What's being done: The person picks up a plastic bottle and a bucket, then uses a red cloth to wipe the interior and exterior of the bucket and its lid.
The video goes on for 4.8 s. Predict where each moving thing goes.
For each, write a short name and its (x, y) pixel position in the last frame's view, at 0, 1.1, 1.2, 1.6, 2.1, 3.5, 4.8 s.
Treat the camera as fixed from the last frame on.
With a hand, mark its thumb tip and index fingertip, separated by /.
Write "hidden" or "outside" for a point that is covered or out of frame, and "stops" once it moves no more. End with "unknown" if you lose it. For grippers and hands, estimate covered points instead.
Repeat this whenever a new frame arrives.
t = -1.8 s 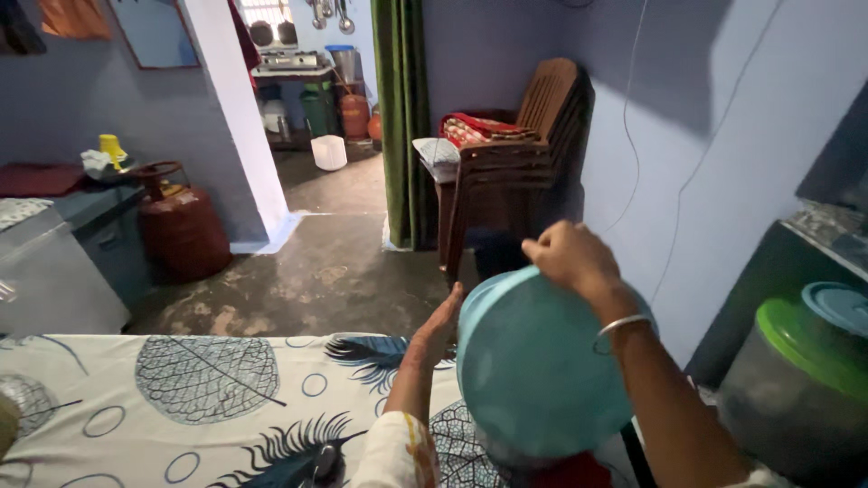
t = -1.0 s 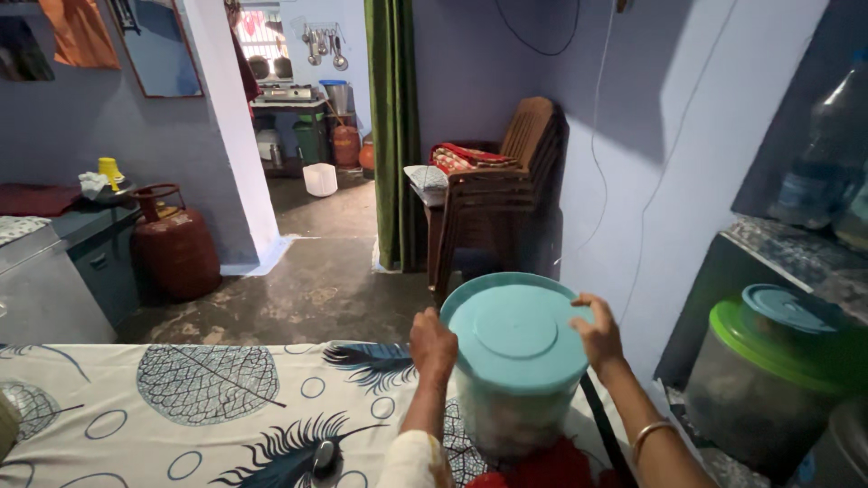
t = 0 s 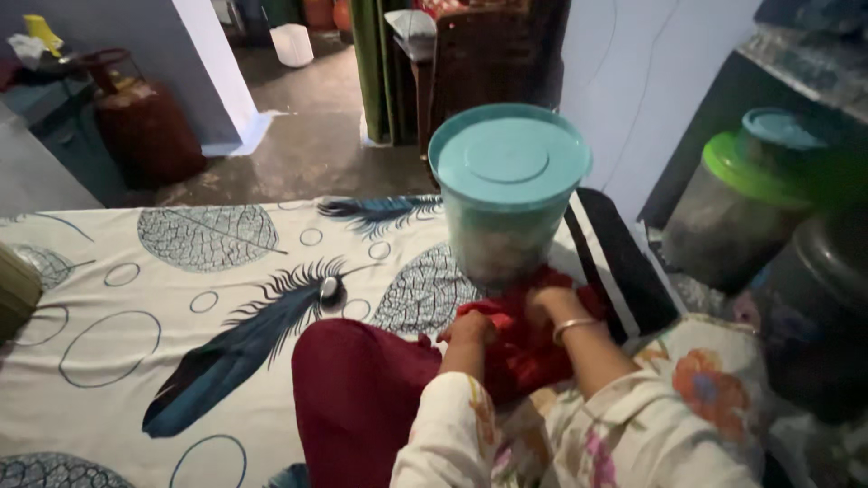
teal round plastic lid: (510, 153) (499, 178) (495, 182) (487, 186) (479, 194) (487, 206) (473, 168)
red cloth: (522, 339) (626, 202) (584, 198) (551, 214) (546, 206) (550, 209) (536, 178)
left hand: (489, 322)/(476, 319) (447, 166)/(426, 158) (442, 178)/(418, 172) (437, 185)/(426, 181) (430, 190)/(420, 183) (430, 204)/(426, 190) (413, 169)/(414, 163)
right hand: (522, 305)/(524, 305) (648, 35)/(644, 14) (585, 65)/(575, 52) (489, 185)/(494, 157) (464, 185)/(463, 159) (475, 179)/(486, 158) (475, 216)/(443, 196)

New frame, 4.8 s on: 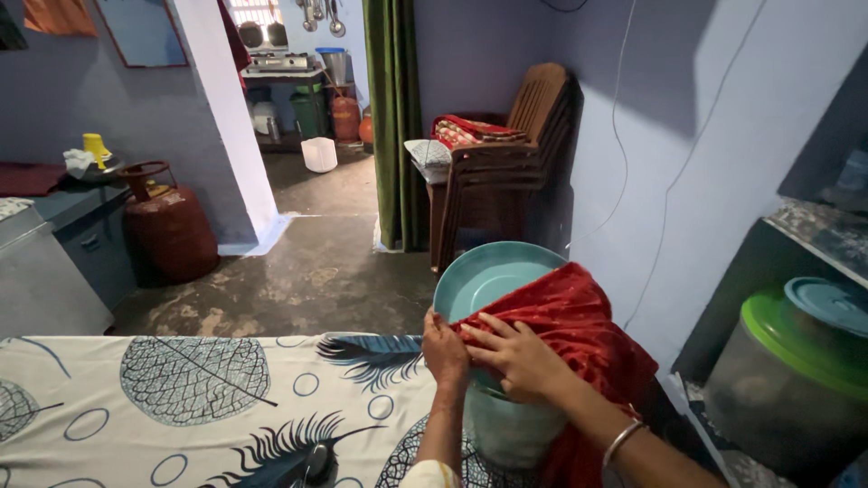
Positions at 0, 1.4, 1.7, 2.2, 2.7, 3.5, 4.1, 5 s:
teal round plastic lid: (502, 306) (510, 325) (519, 336) (523, 342) (513, 324) (551, 306) (530, 347) (512, 351)
red cloth: (580, 339) (576, 348) (590, 355) (601, 341) (587, 403) (617, 439) (643, 403) (591, 378)
left hand: (435, 312)/(436, 302) (438, 329)/(441, 329) (444, 335)/(445, 331) (456, 338)/(449, 325) (443, 325)/(440, 314) (484, 325)/(476, 324) (454, 326)/(452, 322) (435, 323)/(441, 328)
right hand: (507, 375)/(468, 347) (478, 360)/(462, 320) (499, 316)/(512, 289) (529, 295)/(519, 267) (595, 311)/(593, 306) (618, 336)/(616, 352) (615, 258)/(632, 270) (488, 329)/(481, 307)

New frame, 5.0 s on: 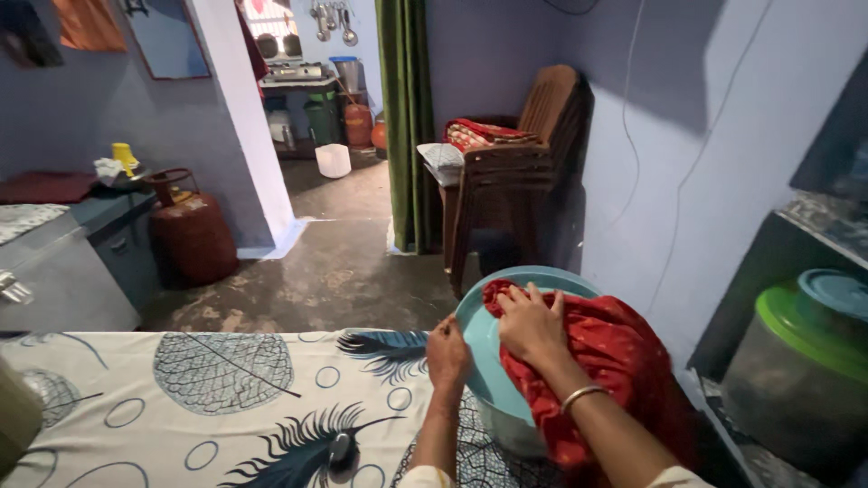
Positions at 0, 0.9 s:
right hand: (503, 319)/(496, 298) (501, 348)/(480, 324)

